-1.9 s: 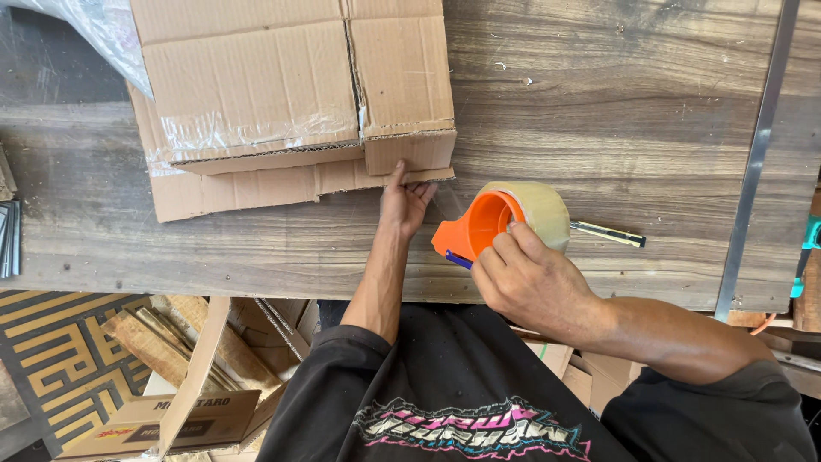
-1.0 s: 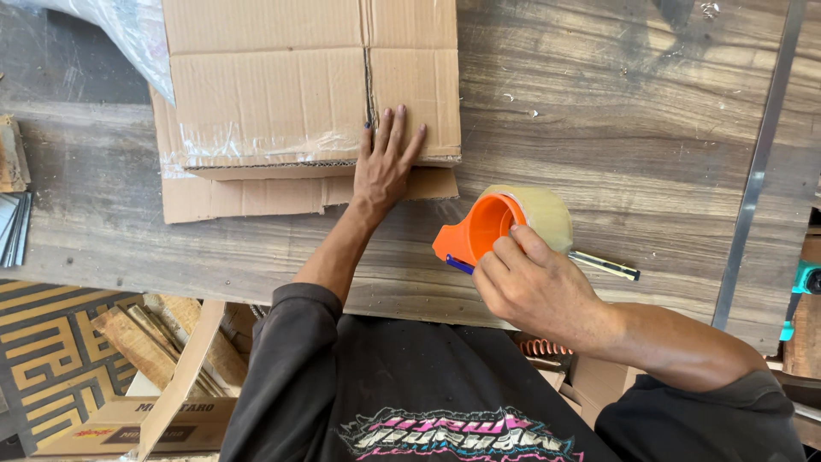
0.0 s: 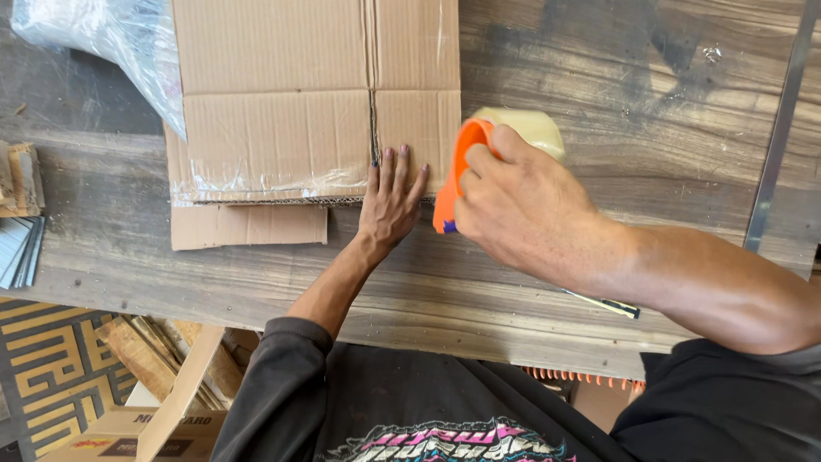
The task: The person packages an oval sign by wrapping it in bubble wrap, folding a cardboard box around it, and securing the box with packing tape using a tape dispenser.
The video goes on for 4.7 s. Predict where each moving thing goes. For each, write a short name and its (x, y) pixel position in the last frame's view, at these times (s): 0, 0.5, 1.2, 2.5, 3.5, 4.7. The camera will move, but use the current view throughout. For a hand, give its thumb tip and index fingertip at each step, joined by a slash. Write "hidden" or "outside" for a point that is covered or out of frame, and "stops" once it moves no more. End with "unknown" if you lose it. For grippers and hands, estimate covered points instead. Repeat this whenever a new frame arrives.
brown cardboard box with bubble-wrapped sign: (316, 80) (309, 78) (320, 81) (318, 128) (324, 121) (292, 114)
orange and blue tape dispenser: (485, 164) (449, 91) (458, 116) (440, 173) (443, 152) (391, 181)
left hand: (414, 202)/(426, 165) (450, 206)/(422, 150) (436, 211)/(420, 176) (404, 287)/(397, 224) (433, 242)/(407, 208) (338, 263)/(278, 244)
right hand: (483, 192)/(506, 194) (453, 105)/(466, 98) (466, 140)/(480, 102) (421, 148)/(434, 145) (435, 123)/(451, 121) (421, 167)/(437, 122)

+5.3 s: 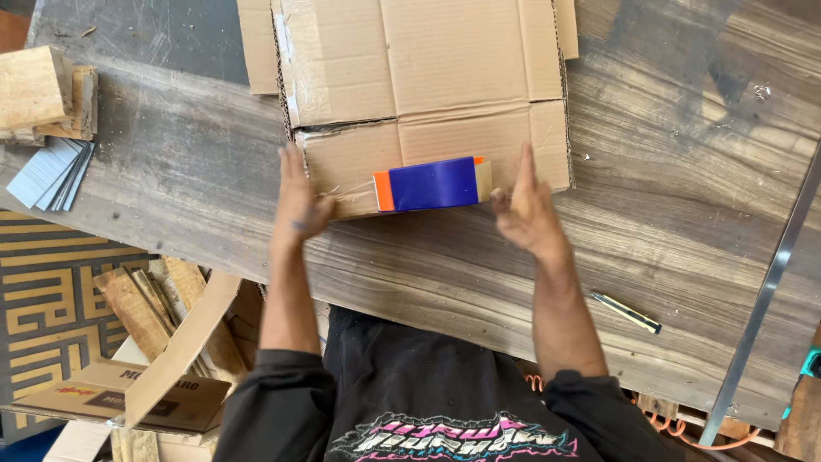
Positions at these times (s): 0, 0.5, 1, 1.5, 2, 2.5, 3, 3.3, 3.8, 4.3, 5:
brown cardboard box with bubble-wrapped sign: (417, 77) (419, 69) (414, 67) (422, 72) (421, 74) (424, 72) (422, 67) (416, 64) (400, 65) (374, 79) (381, 79)
orange and blue tape dispenser: (432, 185) (426, 181) (434, 175) (508, 167) (512, 170) (513, 173) (590, 160) (588, 158) (590, 162) (544, 207) (566, 213)
left hand: (333, 200)/(294, 143) (378, 177)/(382, 147) (382, 176)/(376, 146) (399, 178)/(378, 143) (392, 177)/(383, 143) (461, 155)/(455, 123) (478, 168)/(453, 123) (471, 169)/(451, 121) (568, 122)/(565, 122) (529, 181)/(516, 172) (521, 218)/(515, 175)
right hand: (497, 191)/(521, 147) (419, 188)/(424, 160) (428, 178)/(431, 159) (504, 170)/(505, 151) (504, 173)/(511, 157) (505, 176)/(514, 159) (581, 161)/(593, 147) (579, 160)/(588, 144) (588, 163)/(590, 144) (542, 213)/(539, 189) (556, 208)/(567, 200)

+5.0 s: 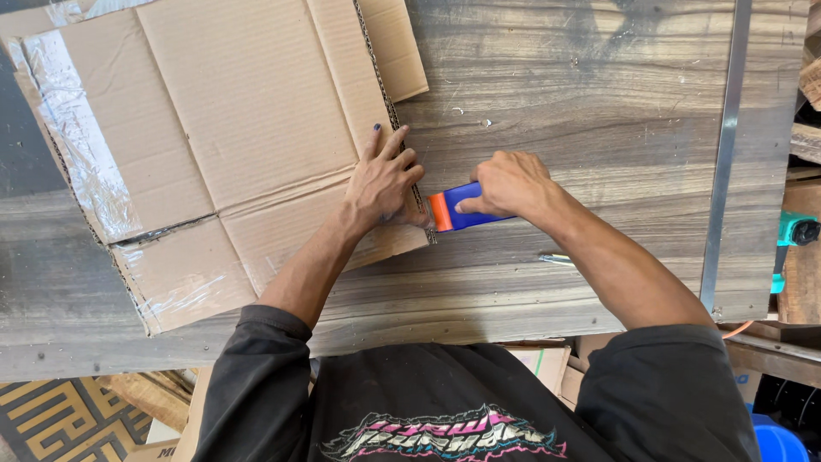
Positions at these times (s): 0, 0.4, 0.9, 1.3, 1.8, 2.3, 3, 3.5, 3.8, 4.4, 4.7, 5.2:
brown cardboard box with bubble-wrapped sign: (224, 141) (227, 136) (226, 141) (224, 145) (236, 154) (214, 158) (253, 95) (262, 102) (240, 93) (259, 79) (259, 76) (257, 59)
orange and blue tape dispenser: (475, 204) (495, 186) (503, 166) (505, 202) stops
left hand: (432, 225)/(415, 178) (433, 228)/(421, 215) (425, 246)/(426, 219) (423, 217)/(420, 186) (338, 269)/(278, 203) (142, 241)/(103, 218) (224, 214)/(221, 210) (238, 215)/(231, 212) (213, 219)/(183, 204) (210, 186)/(201, 165) (215, 194)/(199, 132) (269, 187)/(227, 143)
right hand: (459, 208)/(473, 189) (467, 193)/(485, 180) (482, 186)/(500, 160) (443, 232)/(464, 204) (399, 234)/(411, 201) (185, 320)/(200, 257) (272, 233)/(301, 185) (231, 247)/(232, 194) (255, 241)/(236, 193) (285, 216)/(269, 174) (250, 208)/(257, 161) (269, 205)/(238, 144)

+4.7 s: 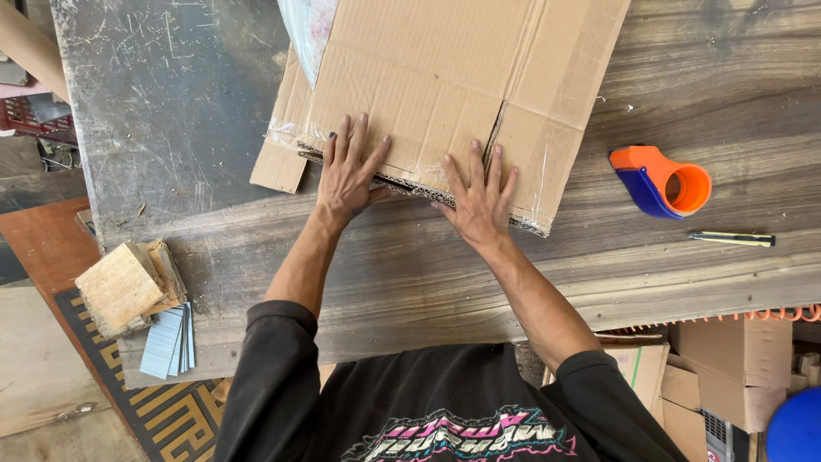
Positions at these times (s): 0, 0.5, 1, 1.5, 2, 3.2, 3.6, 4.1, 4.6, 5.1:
brown cardboard box with bubble-wrapped sign: (455, 80) (454, 65) (453, 58) (453, 55) (460, 48) (458, 70) (458, 70) (458, 70) (458, 70) (460, 55)
orange and blue tape dispenser: (661, 182) (661, 182) (661, 182) (661, 182) (666, 175) (562, 228) (628, 174) (584, 71) (571, 30) (538, 18)
left hand: (390, 195)/(390, 138) (441, 183)/(419, 144) (444, 181)/(418, 142) (443, 183)/(421, 142) (446, 200)/(438, 162) (534, 231)/(536, 230) (542, 232)/(547, 224) (486, 245)/(478, 239) (494, 187)/(487, 185) (502, 178)/(513, 178)
right hand: (432, 202)/(445, 158) (442, 200)/(430, 144) (446, 179)/(430, 142) (445, 187)/(444, 153) (625, 203)/(676, 179) (588, 214)/(556, 227) (661, 135)/(643, 138) (589, 44)/(587, 34) (557, 12)/(556, 1) (520, 4)/outside

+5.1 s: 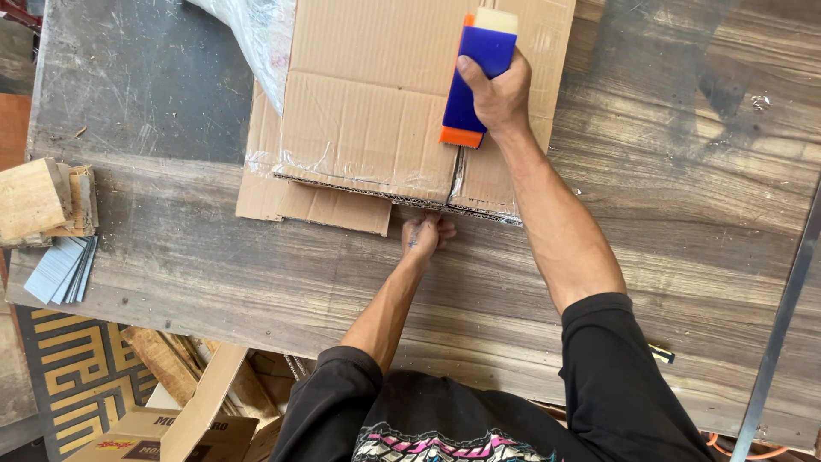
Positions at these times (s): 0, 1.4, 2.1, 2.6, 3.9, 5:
brown cardboard box with bubble-wrapped sign: (417, 87) (413, 176) (409, 173) (390, 176) stops
orange and blue tape dispenser: (478, 77) (412, 245) (389, 254) (360, 247) (466, 229) (516, 219)
left hand: (437, 214)/(448, 217) (332, 236)/(280, 230) (346, 229)/(332, 207) (308, 222)/(297, 197) (388, 229)/(389, 201) (453, 212)/(451, 180)
right hand: (461, 59)/(473, 52) (379, 258)/(435, 228) (379, 233)/(383, 209) (357, 234)/(355, 211) (459, 216)/(462, 196) (493, 213)/(503, 195)

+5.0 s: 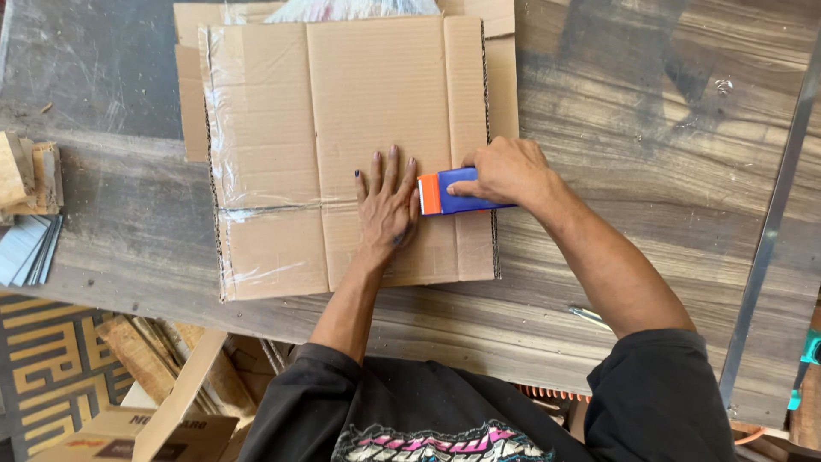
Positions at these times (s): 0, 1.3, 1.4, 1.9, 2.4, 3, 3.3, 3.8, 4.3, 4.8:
brown cardboard box with bubble-wrapped sign: (349, 157) (343, 160) (343, 156) (345, 153) (343, 152) (337, 150) (343, 150) (336, 148) (327, 153) (330, 160)
orange and blue tape dispenser: (467, 189) (526, 191) (526, 191) (544, 190) (561, 196) (540, 193) (554, 190) (572, 189) (564, 204) (564, 204)
left hand: (417, 193)/(415, 161) (480, 166)/(492, 146) (491, 167)/(497, 151) (495, 163)/(485, 155) (491, 195)/(488, 173) (491, 191)/(491, 179) (490, 184)/(496, 177) (489, 234)/(463, 223) (499, 239)/(486, 196) (411, 241)/(366, 196)
right hand: (451, 188)/(463, 172) (510, 188)/(521, 173) (510, 186)/(522, 172) (532, 192)/(540, 175) (550, 196)/(562, 184) (508, 173)/(517, 179) (527, 166)/(532, 171) (546, 196)/(572, 191) (488, 206)/(503, 186) (450, 211)/(454, 194)

